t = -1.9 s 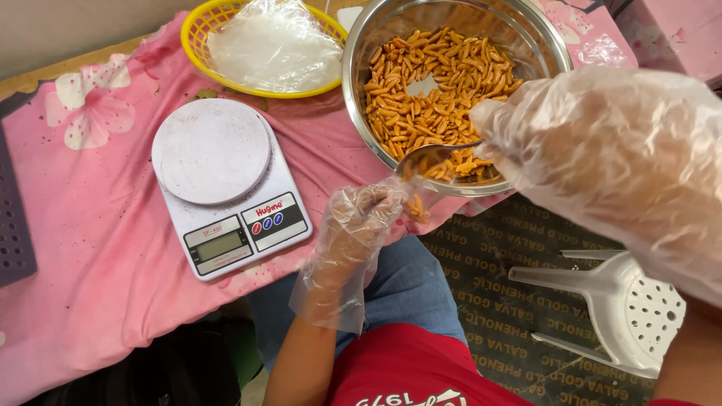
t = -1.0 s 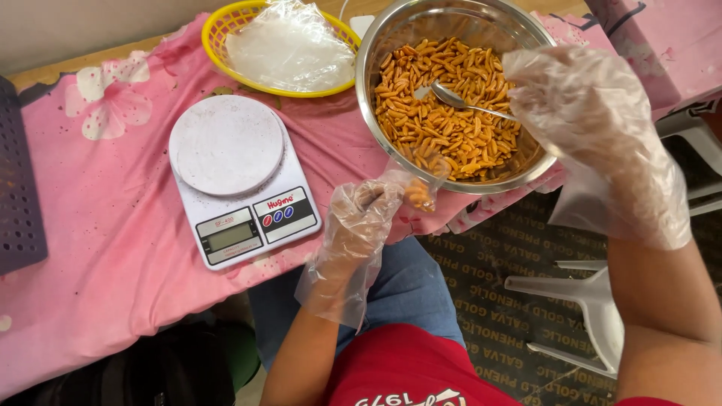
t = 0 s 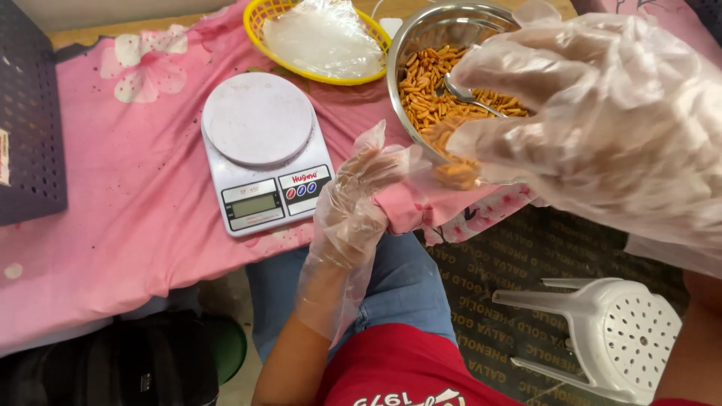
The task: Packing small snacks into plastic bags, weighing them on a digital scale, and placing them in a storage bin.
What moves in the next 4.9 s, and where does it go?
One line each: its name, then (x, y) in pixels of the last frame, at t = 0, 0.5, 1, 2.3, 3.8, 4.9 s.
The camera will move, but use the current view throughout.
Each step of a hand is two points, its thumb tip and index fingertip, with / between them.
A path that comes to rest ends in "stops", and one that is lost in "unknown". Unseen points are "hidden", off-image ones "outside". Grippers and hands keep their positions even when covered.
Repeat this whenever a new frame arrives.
metal spoon: (483, 106) (483, 106) (483, 106) (496, 98) (500, 68) (527, 135)
small clear plastic snack bag: (451, 169) (421, 176) (441, 178) (448, 176) (444, 177) (451, 185)
left hand: (380, 205)/(380, 145) (430, 185)/(431, 165) (443, 197)/(453, 168) (434, 198)/(434, 188) (445, 183)/(437, 172) (443, 196)/(442, 180)
right hand: (488, 164)/(466, 151) (481, 154)/(462, 148) (497, 174)/(482, 153) (505, 111)/(502, 93) (527, 71)/(531, 45) (565, 127)/(566, 112)

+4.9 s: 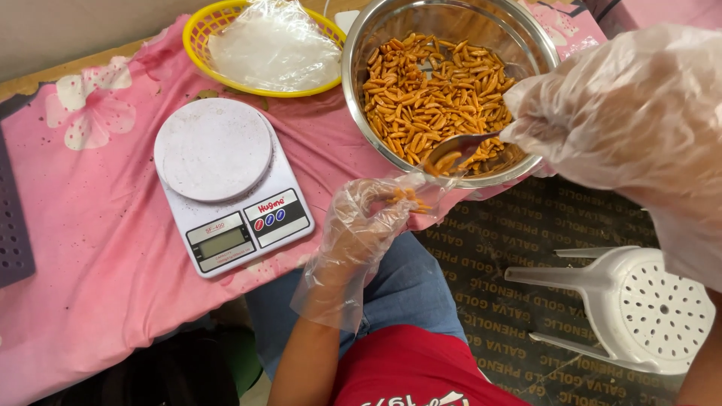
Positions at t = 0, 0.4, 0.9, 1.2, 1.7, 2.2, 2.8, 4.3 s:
metal spoon: (492, 135) (504, 111) (480, 95) (455, 87) stops
small clear plastic snack bag: (417, 196) (420, 192) (418, 197) (394, 216) (369, 258) (362, 247) (402, 226) (104, 233)
left hand: (410, 209)/(407, 193) (411, 208)/(408, 183) (399, 212)/(401, 197) (387, 226)/(393, 205) (358, 252)/(345, 222) (388, 280)/(355, 188) (416, 268)/(402, 186) (107, 232)/(100, 221)
right hand: (534, 121)/(533, 105) (547, 94)/(563, 93) (512, 95)/(502, 78) (436, 235)/(423, 189) (406, 263)/(402, 236) (407, 248)/(388, 230) (443, 234)/(424, 215) (263, 263)/(245, 225)

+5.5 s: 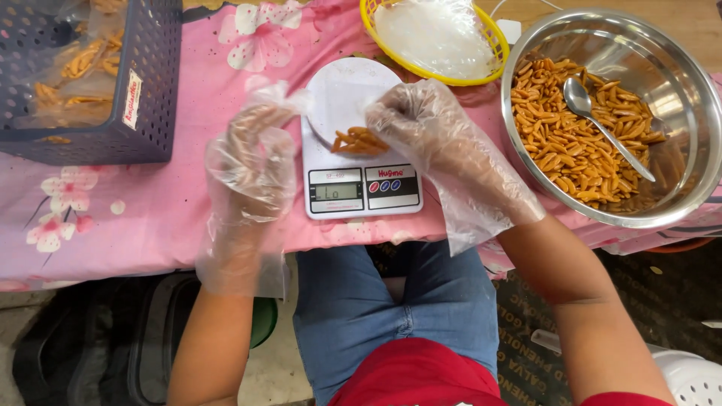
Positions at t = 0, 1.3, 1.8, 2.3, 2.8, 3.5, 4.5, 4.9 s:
small clear plastic snack bag: (359, 138) (359, 114) (151, 27) (69, 59) stops
small clear plastic snack bag: hidden hidden hidden hidden hidden hidden (458, 8) (440, 16)
left hand: (288, 133)/(282, 108) (285, 122)/(282, 113) (273, 130)/(270, 147) (271, 134)/(255, 121) (292, 140)/(290, 127) (284, 131)/(296, 125) (286, 123)/(295, 124) (269, 119)/(263, 140)
right hand: (376, 123)/(388, 145) (381, 97)/(381, 97) (163, 0)/outside (120, 28)/(96, 18) (509, 55)/(507, 44) (425, 68)/(432, 66) outside (463, 4)/(453, 11)

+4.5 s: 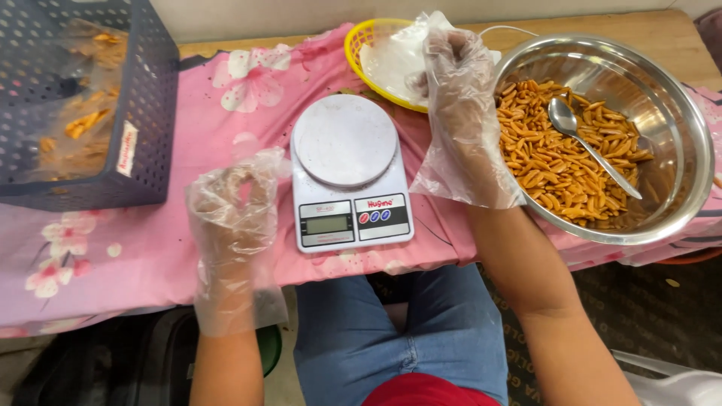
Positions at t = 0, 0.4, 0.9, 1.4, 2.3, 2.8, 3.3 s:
small clear plastic snack bag: (426, 51) (407, 60) (489, 173) (520, 263) (527, 322) (540, 281) (543, 269)
left hand: (271, 164)/(278, 165) (254, 162)/(250, 181) (239, 207)/(203, 223) (516, 328)/(513, 325) (510, 322)/(508, 304) (541, 290)/(536, 279) (537, 262)/(537, 261)
right hand: (433, 37)/(431, 43) (427, 50)/(419, 56) (508, 173)/(504, 172) (524, 301)/(527, 313) (544, 309)/(541, 303) (546, 286)/(552, 283) (546, 284)/(561, 272)

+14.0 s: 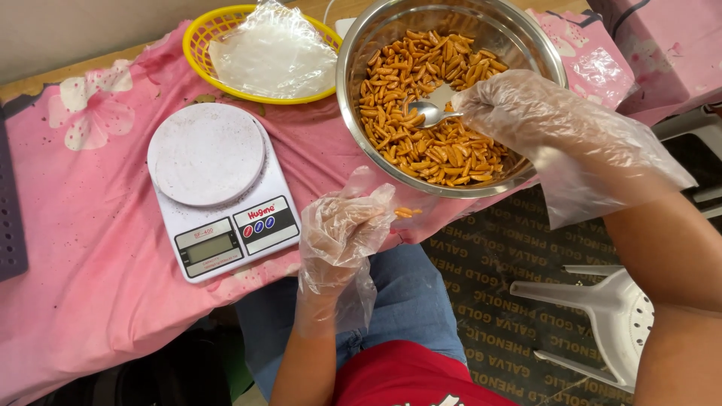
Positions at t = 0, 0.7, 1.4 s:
metal spoon: (453, 115) (471, 154) (446, 172)
right hand: (472, 116)/(468, 118) (518, 154)/(505, 142) (497, 156)/(487, 143)

